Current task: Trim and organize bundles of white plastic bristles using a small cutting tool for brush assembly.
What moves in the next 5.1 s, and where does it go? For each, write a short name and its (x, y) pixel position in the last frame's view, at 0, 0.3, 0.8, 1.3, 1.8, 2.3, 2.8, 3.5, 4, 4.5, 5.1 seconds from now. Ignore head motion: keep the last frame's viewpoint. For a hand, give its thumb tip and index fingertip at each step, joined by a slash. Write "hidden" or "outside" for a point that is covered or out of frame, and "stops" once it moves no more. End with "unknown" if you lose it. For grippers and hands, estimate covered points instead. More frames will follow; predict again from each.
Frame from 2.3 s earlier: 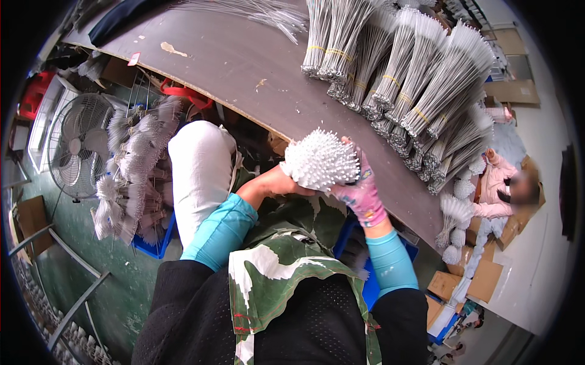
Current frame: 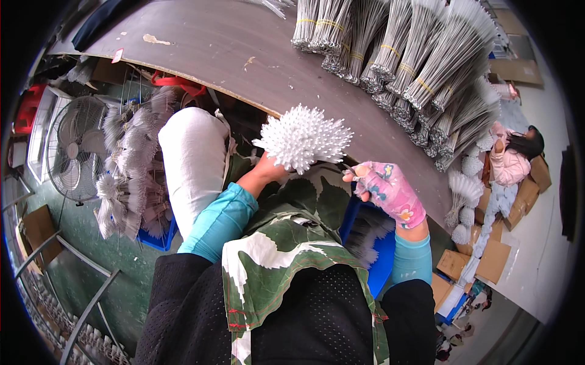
bundle of white bristle brushes: hidden (303, 139) (303, 139) (305, 140) (319, 135) (295, 135) (295, 135) (304, 141) (304, 139) (301, 134) (310, 144)
small blue-handled snips: (352, 171) (351, 170) (352, 167) (368, 158) (362, 159) (356, 160) (350, 161) (356, 158) (354, 159) (353, 159) (359, 180)
right hand: (360, 167)/(349, 179) (355, 167)/(347, 180) (354, 164)/(348, 179) (355, 168)/(350, 156) (320, 161)/(334, 139) (292, 170)/(325, 140) (334, 165)/(337, 151) (343, 159)/(342, 148) (339, 161)/(339, 152) (340, 160)/(339, 152) (337, 174)/(342, 159)

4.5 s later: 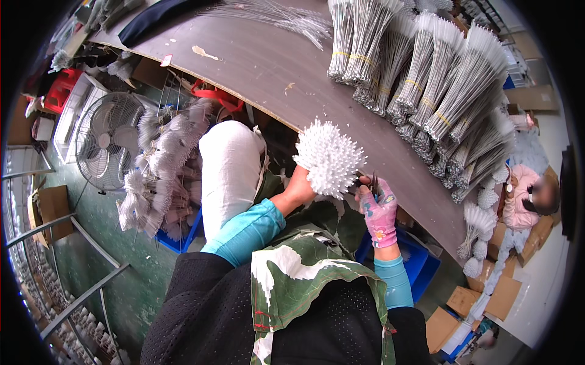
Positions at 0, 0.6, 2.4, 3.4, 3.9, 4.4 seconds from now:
bundle of white bristle brushes: (329, 159) (337, 169) (341, 309) hidden hidden hidden
bundle of white bristle brushes: (365, 42) (365, 42) (365, 42) (365, 42) (394, 22) (378, 135)
small blue-handled snips: (375, 185) (379, 206) hidden hidden hidden hidden
left hand: (337, 173)/(335, 147) (335, 185)/(338, 162) (246, 132)/(259, 126) (227, 148)/(228, 144) (221, 152)/(234, 159) (217, 129)/(209, 130)
right hand: (363, 186)/(363, 178) (358, 199)/(364, 185) (344, 310)/(342, 308) (394, 69)/(397, 67) (402, 36)/(400, 41) (361, 163)/(379, 145)

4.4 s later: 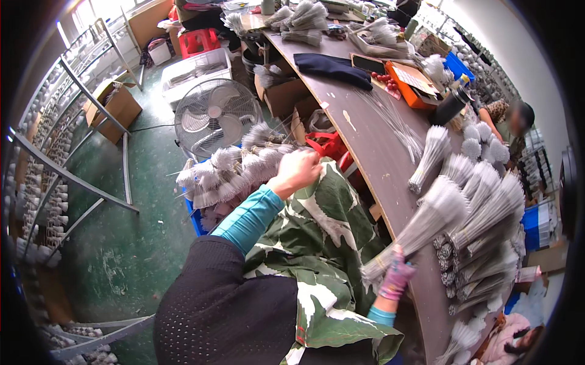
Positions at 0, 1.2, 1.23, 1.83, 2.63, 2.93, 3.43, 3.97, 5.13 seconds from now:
bundle of white bristle brushes: (420, 228) (397, 247) (397, 247) (381, 244) (382, 247) (381, 243) (385, 239) (389, 253) (379, 290)
small blue-handled snips: hidden hidden hidden (382, 279) (405, 223) (416, 205) (429, 179) hidden (398, 273)
single thin wire brush: hidden hidden hidden hidden hidden (419, 208) (437, 153) hidden hidden
left hand: (326, 170)/(317, 168) (367, 271)/(380, 248) (368, 270)/(380, 245) (369, 260)/(373, 246) (365, 257)/(372, 242) (365, 258)/(372, 241) (369, 249)/(371, 234) (369, 268)/(375, 251) (382, 269)/(383, 269)
right hand: (400, 245)/(415, 240) (384, 260)/(400, 256) (385, 258)/(402, 257) (376, 272)/(381, 266) (399, 223)/(398, 220) (437, 201)/(433, 203) (441, 161)/(439, 159) (406, 224)/(402, 224) (400, 272)/(400, 266)

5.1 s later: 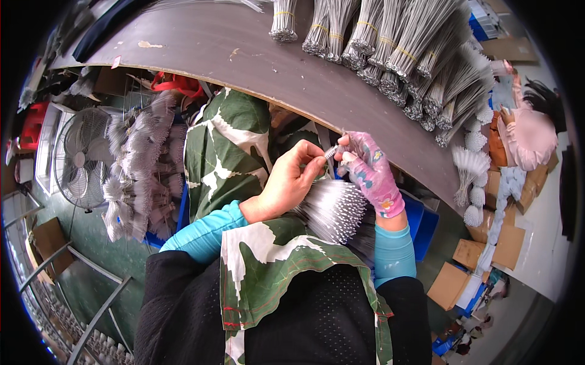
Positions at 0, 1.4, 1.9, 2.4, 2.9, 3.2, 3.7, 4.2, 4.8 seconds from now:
small blue-handled snips: (345, 155) (337, 166) (380, 162) (345, 164) (341, 165) (348, 170) (363, 176) hidden hidden
left hand: (322, 161)/(324, 159) (321, 160)/(331, 153) (325, 163)/(334, 160) (325, 162)/(335, 161) (323, 162)/(332, 163) (330, 167)/(340, 170) (329, 165)/(338, 166) (319, 168)/(326, 169) (284, 204)/(304, 178)
right hand: (347, 152)/(342, 145) (337, 165)/(332, 169) (389, 149)/(377, 148) (352, 155)/(346, 172) (345, 156)/(339, 173) (353, 166)/(347, 174) (353, 179)/(348, 177) (350, 168)/(345, 160) (365, 161)/(355, 158)

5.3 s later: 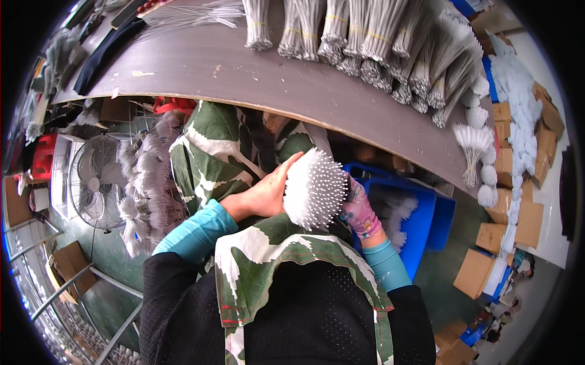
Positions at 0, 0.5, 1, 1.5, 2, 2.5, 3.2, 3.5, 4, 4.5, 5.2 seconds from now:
bundle of white bristle brushes: (315, 190) (289, 133) (292, 133) (291, 131) (287, 122) (285, 126) (269, 118) (276, 117) (300, 130) (299, 129) (292, 127)
small blue-handled snips: hidden hidden (301, 95) (304, 90) (308, 84) (382, 8) (275, 22) (303, 72) (335, 98) (322, 95) outside
single thin wire brush: hidden hidden hidden hidden (288, 84) (322, 32) outside hidden hidden hidden hidden
left hand: (301, 211)/(302, 153) (301, 154)/(292, 118) (299, 156)/(292, 124) (297, 156)/(293, 125) (298, 152)/(285, 121) (296, 154)/(279, 126) (284, 139)/(269, 118) (286, 137)/(275, 117) (301, 153)/(296, 133) (299, 161)/(298, 141) (299, 154)/(286, 124)
right hand: (326, 201)/(327, 173) (322, 138)/(313, 116) (293, 103)/(287, 101) (289, 99)/(285, 94) (294, 76)/(292, 76) outside outside/(255, 1) (290, 75)/(284, 76) (326, 97)/(322, 90) (313, 102)/(307, 97) outside

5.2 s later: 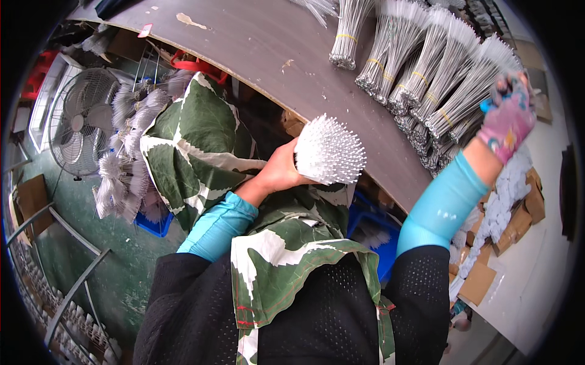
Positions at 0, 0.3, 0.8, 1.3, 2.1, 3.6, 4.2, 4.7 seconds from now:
bundle of white bristle brushes: (329, 151) (333, 154) (338, 146) (342, 139) (350, 148) stops
small blue-handled snips: (494, 99) (385, 26) (401, 124) (387, 169) (382, 184) hidden (384, 195) (395, 194)
left hand: (324, 180)/(319, 141) (327, 182)/(320, 137) (336, 179)/(320, 141) (350, 179)/(318, 133) (356, 187)/(353, 181) (361, 192)/(354, 188) (362, 191)/(362, 187) (362, 190)/(360, 186)
right hand: (518, 74)/(511, 67) (424, 5)/(418, 2) (396, 81)/(382, 78) (368, 169)/(374, 152) (375, 180)/(376, 172) (390, 185)/(385, 191) (372, 184)/(374, 185) (379, 185)/(380, 180)

